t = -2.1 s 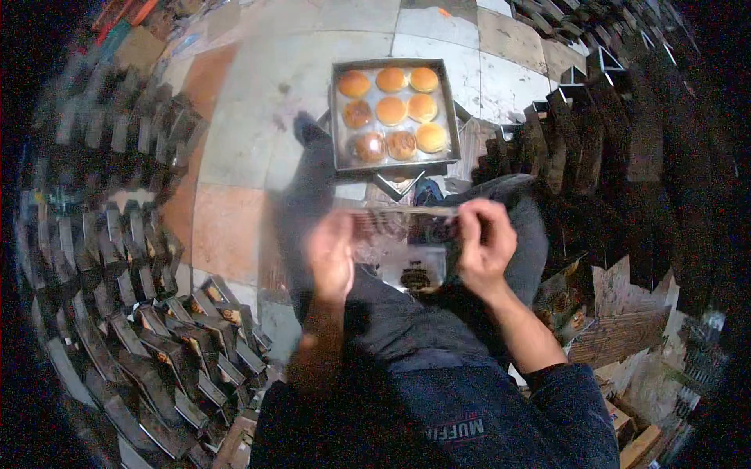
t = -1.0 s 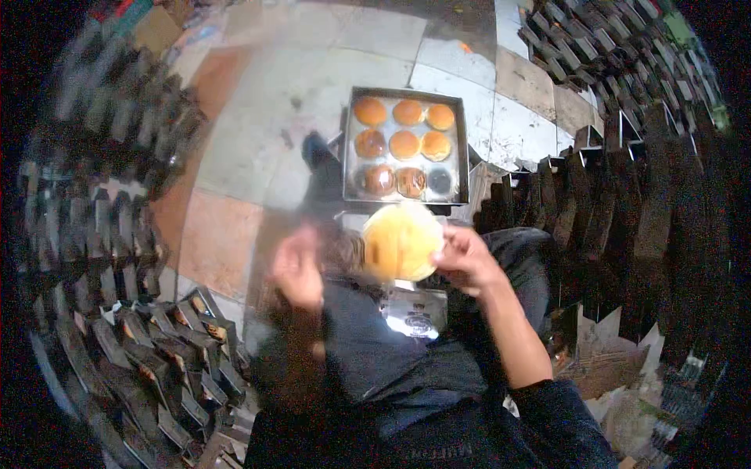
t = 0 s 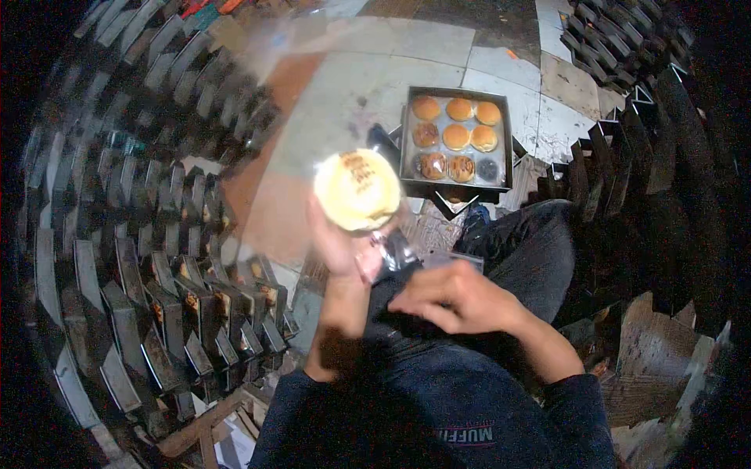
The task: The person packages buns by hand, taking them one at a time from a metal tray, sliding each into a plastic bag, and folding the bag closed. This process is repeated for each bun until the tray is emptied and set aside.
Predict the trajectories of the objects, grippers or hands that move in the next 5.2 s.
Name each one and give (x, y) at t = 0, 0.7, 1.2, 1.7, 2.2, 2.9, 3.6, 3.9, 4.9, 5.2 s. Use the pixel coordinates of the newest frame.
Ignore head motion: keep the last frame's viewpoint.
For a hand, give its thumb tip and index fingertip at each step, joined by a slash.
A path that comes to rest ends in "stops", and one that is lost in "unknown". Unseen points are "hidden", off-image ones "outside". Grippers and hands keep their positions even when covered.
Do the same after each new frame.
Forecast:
round golden bun: (357, 190) (411, 251) (366, 226) (380, 235) (385, 210) (489, 168) stops
round golden bun: (483, 137) (483, 137) (483, 137) (483, 137) (483, 137) (483, 137) (483, 137) (483, 137) (434, 170) (435, 200)
clear printed plastic bag: (364, 209) (406, 251) (369, 231) (381, 237) (386, 211) (489, 167) stops
clear printed plastic bag: hidden hidden hidden hidden hidden (454, 265) (430, 200) (363, 214) (404, 190) (397, 202)
left hand: (313, 189)/(357, 162) (364, 247)/(366, 218) (331, 231)/(329, 224) (340, 256)/(339, 255) (330, 201)/(332, 200) (443, 252)/(446, 245) (389, 189)/(393, 187) (322, 202)/(328, 203) (365, 168)/(368, 170) (356, 186)/(360, 177)
right hand: (414, 310)/(401, 298) (428, 211)/(433, 206) (393, 208)/(398, 202) (413, 215)/(416, 228) (395, 202)/(398, 181) (465, 239)/(471, 251) (481, 182)/(478, 178) (468, 133)/(468, 144) (454, 177)/(451, 162) (444, 231)/(447, 191)

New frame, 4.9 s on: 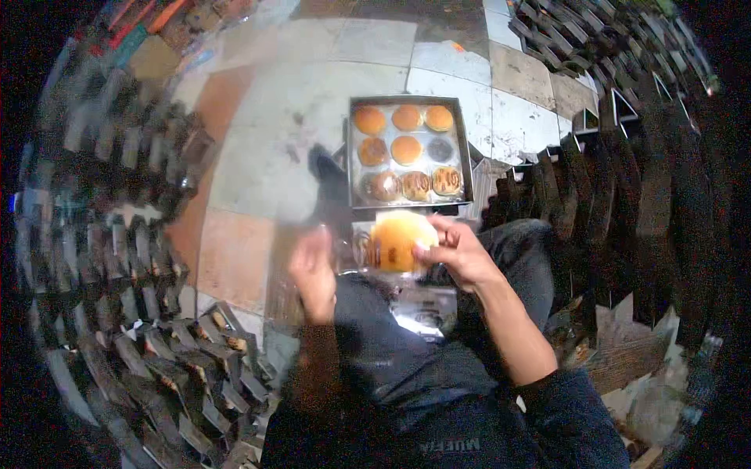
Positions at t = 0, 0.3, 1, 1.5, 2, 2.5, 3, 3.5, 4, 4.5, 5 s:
round golden bun: (402, 242) (413, 305) (340, 392) (303, 275) (318, 272) (347, 337) (329, 276) (333, 309) (434, 161) (442, 148) (442, 148)
clear printed plastic bag: (364, 249) (357, 268) (244, 335) (313, 283) (322, 284) (349, 336) (330, 276) (333, 310) (433, 161) (443, 148) (443, 148)
clear printed plastic bag: hidden hidden hidden hidden hidden hidden hidden hidden hidden (433, 318) (451, 284)
left hand: (314, 230)/(318, 229) (311, 275)/(313, 257) (281, 454)/(278, 343) (267, 318)/(297, 257) (279, 295)/(320, 259) (300, 347)/(296, 339) (293, 286)/(294, 286) (301, 337)/(298, 328) (306, 269)/(304, 271) (418, 300)/(419, 286) (417, 289)/(414, 274)
right hand: (425, 240)/(417, 216) (429, 332)/(426, 282) (404, 407)/(371, 418) (403, 392)/(381, 383) (406, 324)/(405, 303) (389, 316)/(385, 306) (335, 250)/(342, 251) (378, 292)/(378, 291) (442, 166)/(443, 170) (435, 293)/(444, 298) (491, 258)/(490, 251)

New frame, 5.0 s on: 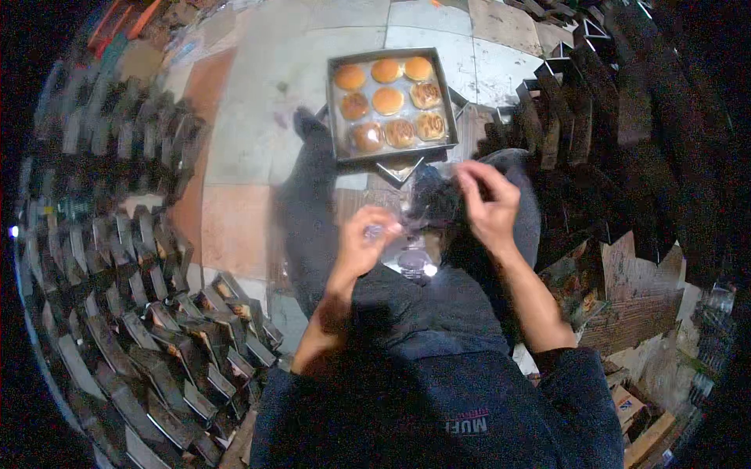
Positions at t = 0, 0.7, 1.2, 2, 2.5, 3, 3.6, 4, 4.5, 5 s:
round golden bun: (388, 101) (396, 106) (375, 128) (285, 205) (278, 205) (351, 255) (323, 218) (340, 249) (345, 162) (389, 98)
clear printed plastic bag: (420, 209) (329, 267) (334, 186) (306, 202) (296, 221) (352, 251) (328, 220) (342, 250) (346, 162) (389, 98)
left hand: (388, 218)/(385, 204) (274, 227)/(273, 233) (279, 174)/(282, 179) (253, 246)/(266, 183) (223, 219)/(267, 179) (286, 259)/(284, 235) (286, 225)/(283, 226) (298, 277)/(295, 276) (286, 205)/(287, 201) (394, 233)/(386, 208)
right hand: (457, 176)/(455, 168) (379, 86)/(387, 88) (382, 114)/(375, 102) (328, 283)/(280, 255) (362, 360)/(358, 353) (349, 217)/(347, 211) (306, 197)/(311, 191) (362, 225)/(373, 238) (338, 134)/(350, 130) (403, 209)/(415, 232)

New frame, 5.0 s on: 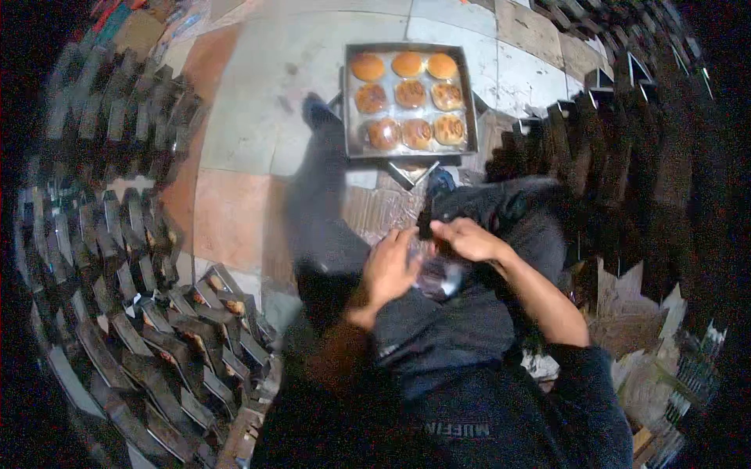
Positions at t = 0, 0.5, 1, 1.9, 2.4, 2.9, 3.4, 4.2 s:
round golden bun: (367, 66) (367, 66) (367, 66) (391, 94) (330, 223) (351, 204) (367, 252) (338, 227)
clear printed plastic bag: (432, 265) (416, 245) (353, 217) (345, 205) (301, 175) (342, 197) (363, 228) (342, 226)
left hand: (418, 253)/(411, 225) (434, 254)/(427, 246) (298, 194)/(305, 190) (269, 198)/(278, 192) (295, 298)/(298, 184) (292, 274)/(329, 206) (320, 276)/(357, 239) (298, 239)/(294, 242)
right hand: (430, 228)/(438, 251) (462, 244)/(461, 232) (409, 152)/(407, 152) (405, 84)/(395, 79) (392, 315)/(357, 304) (398, 373)/(394, 358) (412, 295)/(414, 286) (339, 197)/(347, 199)

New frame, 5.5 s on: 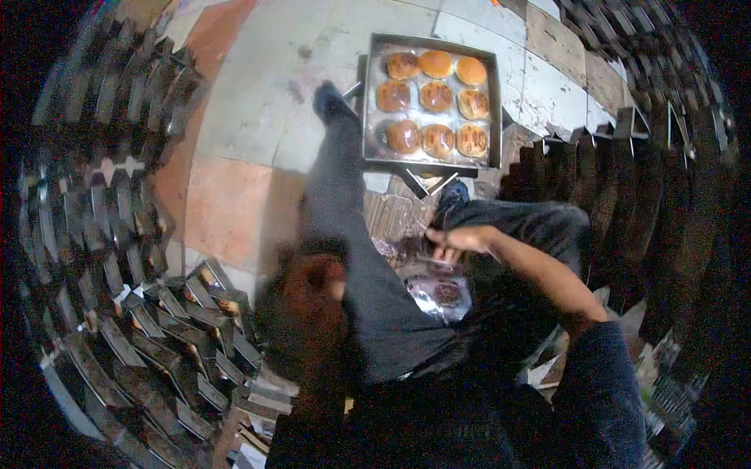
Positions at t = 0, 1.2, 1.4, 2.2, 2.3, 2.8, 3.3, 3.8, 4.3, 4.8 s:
clear printed plastic bag: (437, 287) (392, 286) (404, 255) (337, 225) (336, 235) (330, 237) (327, 224) (338, 233) (410, 248) (350, 235)
clear printed plastic bag: hidden hidden hidden hidden hidden hidden (564, 295) (547, 297) stops
left hand: (338, 265)/(329, 260) (358, 298)/(358, 285) (389, 284)/(391, 271) (328, 255)/(331, 262) (330, 255)/(333, 260) (325, 238)/(323, 248) (313, 252)/(317, 252) (318, 270)/(324, 274) (368, 275)/(371, 268) (298, 235)/(303, 241)
right hand: (431, 235)/(438, 249) (570, 327)/(595, 297) (523, 306)/(529, 292) (471, 284)/(470, 278) (465, 271)/(464, 268) (445, 236)/(449, 240) (595, 321)/(608, 308) (544, 318)/(572, 284) (525, 301)/(523, 294) (416, 166)/(435, 157)

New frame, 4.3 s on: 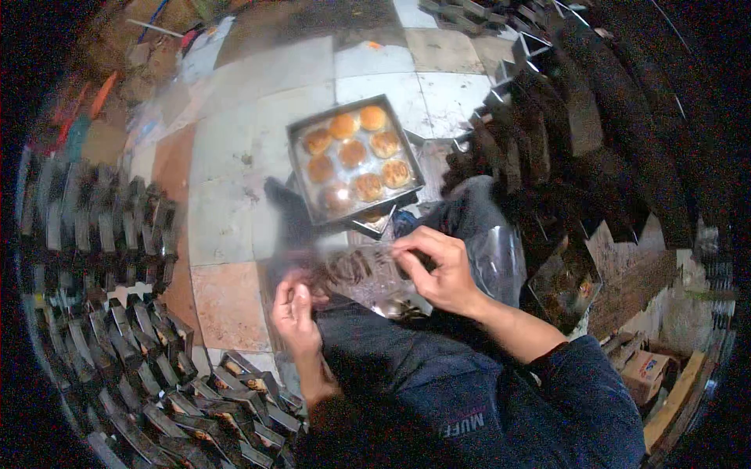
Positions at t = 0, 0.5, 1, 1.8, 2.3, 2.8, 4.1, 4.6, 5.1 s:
round golden bun: (372, 117) (372, 117) (383, 133) (351, 250) (361, 298) (291, 302) (295, 310) (293, 284) (299, 311)
clear printed plastic bag: (350, 270) (306, 271) (352, 301) (317, 274) (319, 300) (301, 304) (297, 310) (295, 283) (299, 311)
left hand: (297, 282)/(301, 280) (271, 289)/(276, 293) (279, 300)/(285, 304) (263, 268)/(263, 266) (255, 297)/(253, 282) (285, 322)/(276, 270) (282, 330)/(274, 328) (267, 305)/(270, 305) (261, 332)/(263, 325)
right hand: (399, 255)/(395, 250) (356, 213)/(370, 200) (377, 114)/(390, 117) (378, 256)/(366, 227) (403, 315)/(374, 267) (356, 354)/(314, 338) (332, 286)/(329, 281) (311, 243)/(321, 252) (316, 315)/(302, 293)

